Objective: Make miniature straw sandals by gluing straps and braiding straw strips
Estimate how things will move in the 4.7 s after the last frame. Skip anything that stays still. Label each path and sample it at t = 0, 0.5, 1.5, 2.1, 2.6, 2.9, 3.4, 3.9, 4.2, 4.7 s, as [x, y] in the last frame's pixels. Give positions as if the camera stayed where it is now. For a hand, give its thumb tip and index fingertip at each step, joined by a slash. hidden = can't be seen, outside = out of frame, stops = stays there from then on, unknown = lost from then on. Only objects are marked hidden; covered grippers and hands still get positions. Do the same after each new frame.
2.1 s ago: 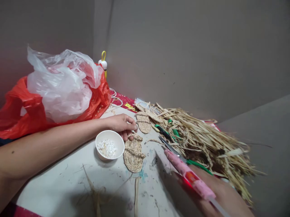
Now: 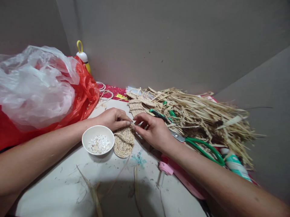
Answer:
miniature woven straw sandal: [124, 141] [123, 141] [123, 143] [123, 144] [122, 145] [123, 146] [123, 146] [123, 141] [120, 138] [113, 148]
left hand: [130, 125]/[133, 127] [129, 128]/[132, 127] [129, 126]/[130, 127] [130, 128]/[129, 128] [130, 126]/[129, 128] [130, 127]/[129, 129] [130, 125]/[128, 128] [128, 122]/[129, 124] [126, 116]/[125, 119] [118, 105]/[119, 104]
right hand: [134, 127]/[133, 125] [133, 126]/[133, 127] [133, 127]/[131, 125] [130, 128]/[134, 130] [129, 126]/[134, 130] [127, 129]/[133, 131] [130, 123]/[133, 131] [138, 119]/[140, 124] [136, 139]/[133, 125] [103, 165]/[100, 120]

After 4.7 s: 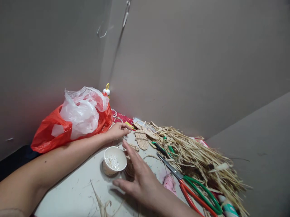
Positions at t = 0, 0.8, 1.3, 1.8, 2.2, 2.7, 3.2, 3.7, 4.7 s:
miniature woven straw sandal: [130, 166] [134, 161] [133, 163] [136, 159] stops
left hand: [132, 132]/[132, 131] [132, 148]/[131, 146] [133, 150]/[132, 147] [135, 144]/[134, 141] [135, 146]/[134, 146] [130, 157]/[130, 155] [133, 158]/[132, 155] [133, 159]/[132, 156] [129, 159]/[132, 157]
right hand: [119, 180]/[124, 142] [142, 154]/[139, 150] [140, 156]/[140, 154] [153, 153]/[150, 151] [144, 163]/[141, 158] [143, 159]/[143, 155] [141, 159]/[143, 160] [140, 158]/[144, 159] [143, 161]/[146, 164]

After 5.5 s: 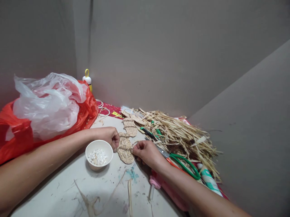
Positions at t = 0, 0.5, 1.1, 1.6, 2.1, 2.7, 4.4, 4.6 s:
left hand: [115, 153]/[115, 150] [113, 150]/[113, 149] [114, 152]/[113, 152] [115, 151]/[114, 152] [115, 150]/[114, 151] [112, 150]/[111, 149] [124, 148]/[123, 149] [124, 148]/[123, 149]

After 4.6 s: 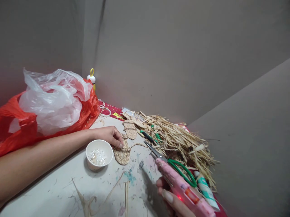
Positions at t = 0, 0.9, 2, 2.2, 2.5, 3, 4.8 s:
left hand: [124, 149]/[123, 150] [118, 150]/[122, 150] [119, 152]/[121, 150] [118, 151]/[121, 149] [118, 152]/[121, 149] [119, 153]/[121, 148] [116, 152]/[119, 147]

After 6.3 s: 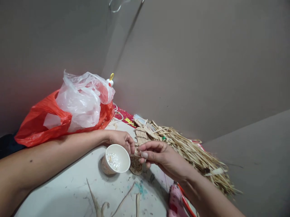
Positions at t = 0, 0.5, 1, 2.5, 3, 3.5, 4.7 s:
left hand: [130, 158]/[133, 154] [132, 157]/[134, 155] [133, 156]/[136, 155] [131, 157]/[132, 156] [134, 158]/[135, 157] [136, 156]/[135, 157] [139, 145]/[134, 141]
right hand: [142, 154]/[139, 151] [139, 156]/[137, 158] [141, 159]/[143, 161] [135, 159]/[134, 163] [145, 160]/[143, 156] [142, 160]/[140, 160] [147, 166]/[144, 161]

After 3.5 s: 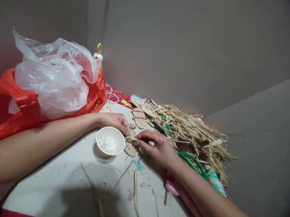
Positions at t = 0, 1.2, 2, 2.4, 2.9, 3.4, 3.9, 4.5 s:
miniature woven straw sandal: [131, 142] [130, 141] [129, 141] [129, 139] [129, 139] [128, 138] [126, 137] [139, 138]
left hand: [130, 137]/[130, 138] [133, 125]/[128, 121] [136, 139]/[141, 130] [132, 136]/[139, 131] [136, 104]/[134, 103] [137, 95]/[126, 103] [138, 109]/[136, 106] [137, 128]/[134, 125]
right hand: [137, 140]/[136, 141] [143, 145]/[140, 141] [137, 143]/[133, 145] [145, 142]/[140, 146] [120, 149]/[119, 152] [106, 147]/[105, 146] [133, 136]/[133, 147] [203, 170]/[194, 162]

